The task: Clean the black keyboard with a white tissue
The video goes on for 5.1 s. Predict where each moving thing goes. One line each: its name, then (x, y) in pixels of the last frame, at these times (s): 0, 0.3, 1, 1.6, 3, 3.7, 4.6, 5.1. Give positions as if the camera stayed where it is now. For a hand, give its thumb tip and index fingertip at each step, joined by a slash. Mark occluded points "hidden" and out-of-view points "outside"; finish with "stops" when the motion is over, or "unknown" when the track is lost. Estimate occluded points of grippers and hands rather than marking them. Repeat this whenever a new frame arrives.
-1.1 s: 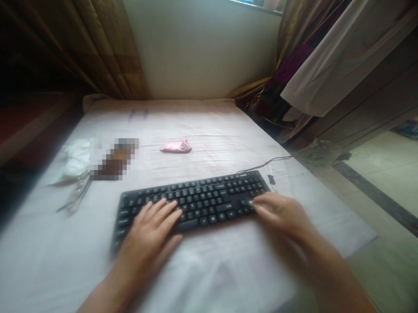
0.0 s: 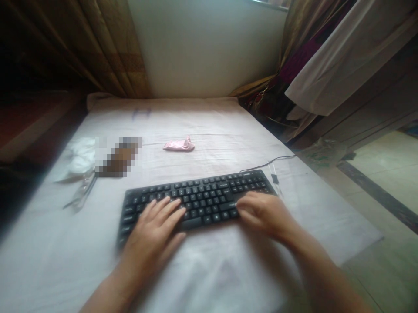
small white tissue wad: hidden hidden (222, 211) (192, 232) (174, 229) (157, 209) (138, 213) (136, 210)
left hand: (180, 232)/(184, 209) (179, 231)/(185, 209) (183, 233)/(189, 216) (185, 237)/(188, 230) (170, 229)/(172, 243) (120, 198)/(128, 191) (118, 196)/(127, 190) (115, 196)/(125, 189)
right hand: (243, 208)/(240, 212) (238, 195)/(236, 197) (229, 213)/(224, 211) (192, 234)/(190, 230) (178, 230)/(173, 235) (162, 208)/(161, 211) (144, 212)/(144, 216) (141, 206)/(141, 210)

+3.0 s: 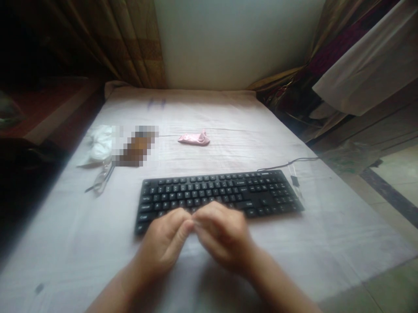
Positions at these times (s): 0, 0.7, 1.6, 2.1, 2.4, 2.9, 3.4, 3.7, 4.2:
small white tissue wad: (195, 223) (174, 201) (155, 203) (153, 200) (151, 204) (151, 203) (159, 189) (151, 203) (175, 182)
left hand: (190, 223)/(191, 236) (139, 186)/(145, 181) (136, 185)/(144, 179) stops
right hand: (199, 225)/(195, 229) (179, 200)/(177, 203) (161, 202)/(160, 206) (159, 196)/(158, 200) (157, 205)/(156, 209) (156, 205)/(154, 207) (160, 189)/(164, 187) (155, 204)/(152, 203) (173, 182)/(172, 183)

